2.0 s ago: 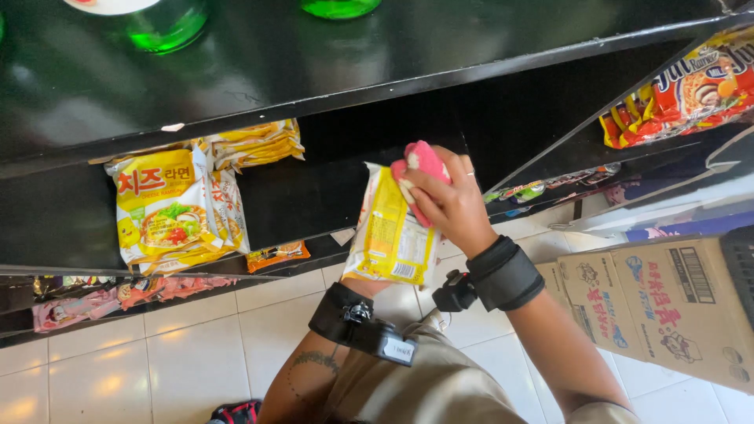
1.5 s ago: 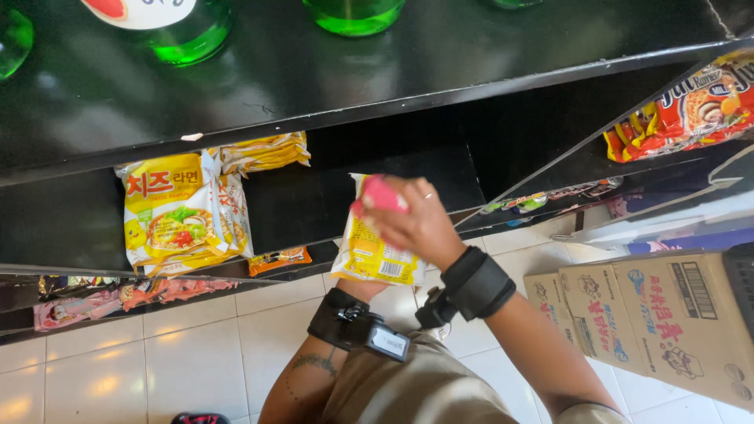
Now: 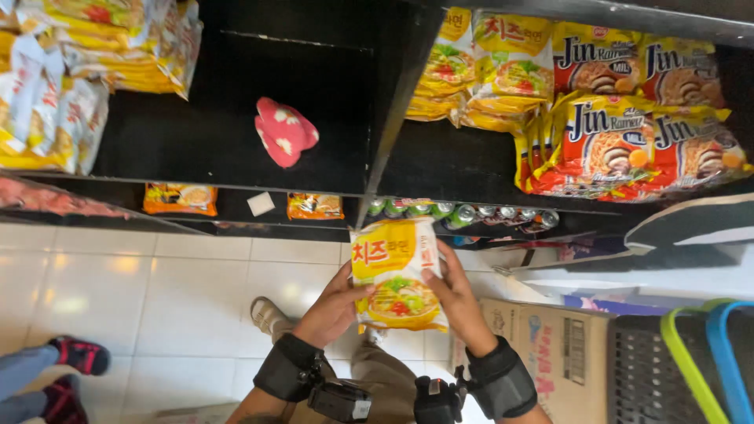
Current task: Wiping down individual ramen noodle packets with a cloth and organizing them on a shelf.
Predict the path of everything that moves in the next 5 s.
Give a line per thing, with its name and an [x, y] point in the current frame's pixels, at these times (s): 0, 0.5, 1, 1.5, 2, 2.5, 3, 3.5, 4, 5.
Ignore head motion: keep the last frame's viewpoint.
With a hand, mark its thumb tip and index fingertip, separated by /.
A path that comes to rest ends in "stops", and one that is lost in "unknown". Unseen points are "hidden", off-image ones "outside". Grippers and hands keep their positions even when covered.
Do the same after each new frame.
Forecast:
pink flowered cloth: [284, 131] [284, 131] [284, 131] [284, 131] [284, 131] [284, 131] [284, 131] [284, 131] [292, 141] [215, 188]
yellow cheese ramen packet: [397, 274] [463, 125] [516, 13] hidden hidden hidden hidden hidden hidden hidden
yellow cheese ramen packet: [92, 12] [92, 12] [92, 12] [92, 12] [92, 12] [92, 12] [92, 12] [93, 9] [191, 159] [230, 215]
left hand: [369, 286]/[363, 247] [415, 171]/[402, 141] [387, 128]/[404, 119] [407, 120]/[417, 108] [417, 134]/[428, 123] [347, 208]/[362, 196] [121, 114]/[138, 98] [90, 80]/[146, 78] [177, 175]/[203, 149] [234, 235]/[225, 184]
right hand: [425, 274]/[431, 240] [468, 157]/[491, 104] [468, 26]/[457, 10] [459, 85]/[452, 62] [452, 104]/[449, 75] [379, 235]/[364, 192] [139, 64]/[142, 50] [156, 41]/[151, 36] [279, 156]/[278, 126] [201, 209]/[186, 185]

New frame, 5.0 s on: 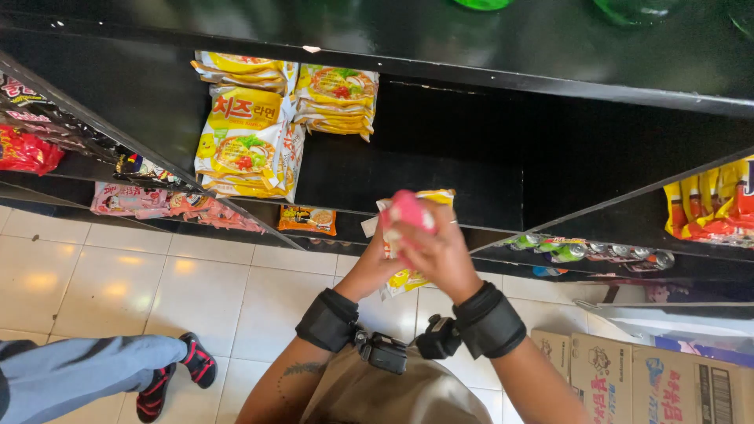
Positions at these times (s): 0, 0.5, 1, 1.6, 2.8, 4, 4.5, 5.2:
pink flowered cloth: [408, 217] [451, 208] [436, 183] [453, 180] [433, 194] [434, 193] [419, 179] [454, 174]
yellow cheese ramen packet: [412, 241] [409, 221] [428, 237] [415, 228] [391, 218] [397, 218] [407, 223] [560, 283]
left hand: [411, 259]/[400, 210] [401, 235]/[389, 191] [382, 202]/[424, 204] [394, 230]/[395, 198] [353, 195]/[398, 182] [373, 189]/[404, 182] [385, 201]/[410, 196] [497, 283]/[479, 238]
right hand: [410, 238]/[406, 216] [443, 231]/[440, 212] [423, 222]/[419, 199] [438, 204]/[435, 183] [425, 218]/[415, 195] [422, 218]/[411, 199] [409, 212]/[394, 191] [523, 305]/[543, 259]

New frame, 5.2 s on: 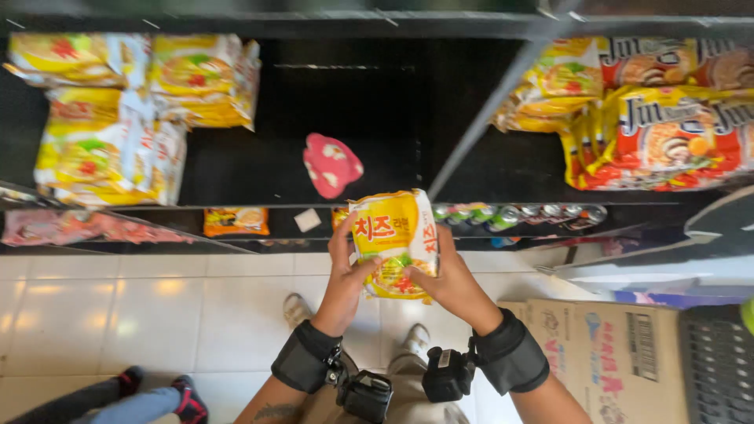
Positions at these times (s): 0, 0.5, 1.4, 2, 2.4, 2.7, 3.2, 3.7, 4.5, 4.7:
yellow cheese ramen packet: [392, 245] [532, 198] [543, 18] [550, 18] [550, 28] stops
left hand: [377, 257]/[358, 214] [482, 219]/[483, 210] [456, 71]/[448, 79] [479, 43]/outside [461, 47]/outside [464, 44]/outside [473, 41]/[489, 8] [497, 80]/[510, 28] [432, 89]/[452, 76] [438, 91]/[454, 83]
right hand: [403, 275]/[420, 225] [554, 223]/[588, 166] [518, 75]/outside [511, 84]/outside [520, 80]/outside [519, 76]/outside [514, 82]/[526, 1] [514, 80]/[525, 5] [467, 58]/[459, 14] [475, 63]/[469, 3]

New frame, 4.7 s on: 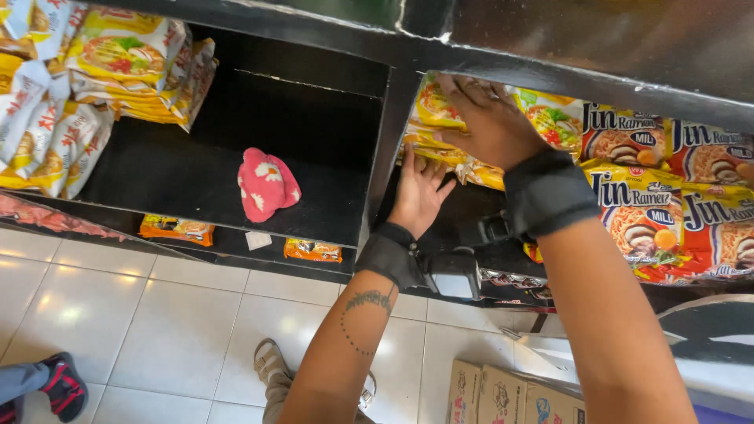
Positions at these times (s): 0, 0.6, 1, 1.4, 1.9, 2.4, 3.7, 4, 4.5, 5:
pink flowered cloth: [266, 184] [266, 184] [266, 184] [266, 184] [266, 184] [266, 184] [206, 191] [213, 179] [156, 205] [157, 209]
yellow cheese ramen packet: hidden hidden [27, 129] [29, 117] [96, 203] [169, 234] [201, 235] [199, 229] [193, 202] [192, 196]
left hand: [406, 149]/[428, 143] [311, 266]/[336, 250] [70, 213]/[77, 194] [19, 187]/[24, 171] [106, 215]/[146, 199] [168, 239]/[207, 223] [219, 262]/[241, 216] [214, 256]/[239, 215] [176, 176]/[233, 184] [168, 170]/[230, 177]
right hand: [438, 134]/[442, 74] [347, 309]/[333, 282] [138, 180]/[137, 166] [102, 135]/[138, 136] [167, 217]/[177, 204] [234, 229]/[248, 208] [208, 220]/[199, 195] [214, 209]/[204, 185] [165, 240]/[144, 218] [166, 243]/[139, 216]

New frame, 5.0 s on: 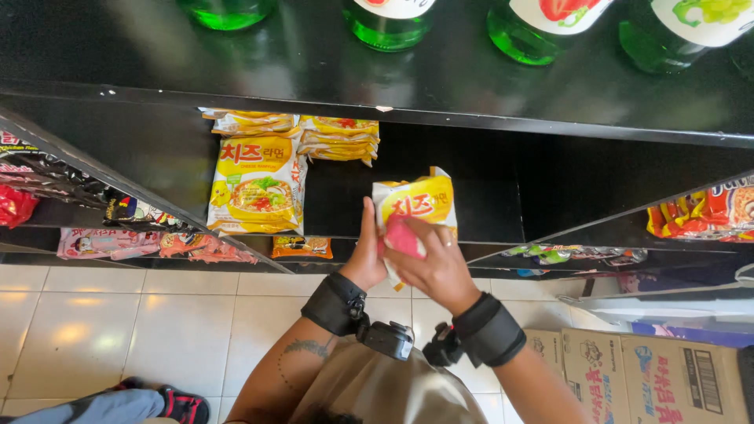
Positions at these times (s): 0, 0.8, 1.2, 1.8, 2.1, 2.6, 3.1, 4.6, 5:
pink flowered cloth: [404, 237] [451, 209] [419, 200] [399, 197] [412, 223] [432, 184] [429, 212] stops
yellow cheese ramen packet: [416, 221] [419, 229] [401, 247] [393, 244] [371, 215] [381, 230] [411, 245] [604, 224] [562, 206]
left hand: [364, 200]/[409, 198] [400, 214]/[409, 202] [384, 211]/[418, 207] [371, 210]/[405, 204] [339, 198]/[379, 184] [342, 210]/[385, 198] [391, 243]/[401, 212] [564, 250]/[541, 230] [530, 248]/[531, 245]
right hand: [400, 265]/[386, 246] [448, 225]/[450, 202] [417, 231]/[407, 206] [395, 229]/[383, 205] [404, 248]/[394, 225] [419, 205]/[413, 184] [433, 237]/[429, 215] [603, 233]/[612, 206] [561, 212]/[569, 188]

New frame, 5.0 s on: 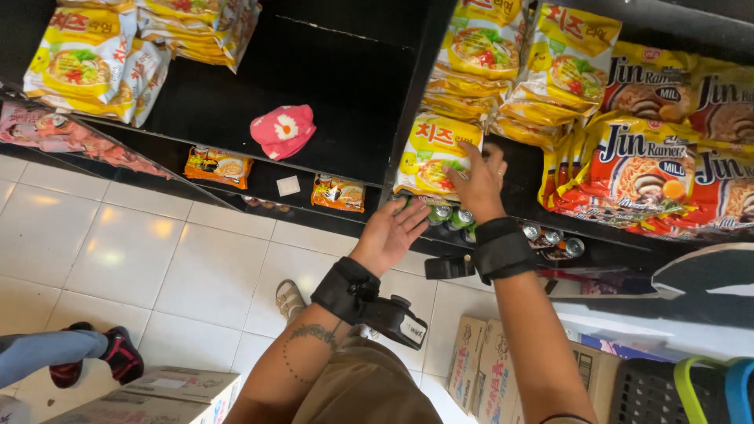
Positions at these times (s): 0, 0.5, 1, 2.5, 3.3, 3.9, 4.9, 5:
pink flowered cloth: [283, 131] [283, 131] [283, 131] [283, 131] [185, 126] [216, 133] [172, 146] [173, 133]
yellow cheese ramen packet: [438, 158] [441, 154] [420, 184] stops
yellow cheese ramen packet: [78, 52] [78, 52] [78, 52] [163, 123] [209, 168] [215, 181] [214, 135] [235, 149]
left hand: [401, 201]/[410, 200] [414, 187]/[426, 188] [326, 206]/[343, 199] [155, 141]/[189, 134] [211, 192]/[236, 152] [216, 206]/[241, 163] [176, 107]/[238, 127] [204, 129]/[254, 146]
right hand: [448, 170]/[462, 144] [431, 197]/[422, 171] [384, 261]/[374, 227] [229, 138]/[240, 130] [184, 164]/[166, 136] [207, 157]/[203, 133] [175, 175]/[163, 145] [171, 170]/[153, 140]

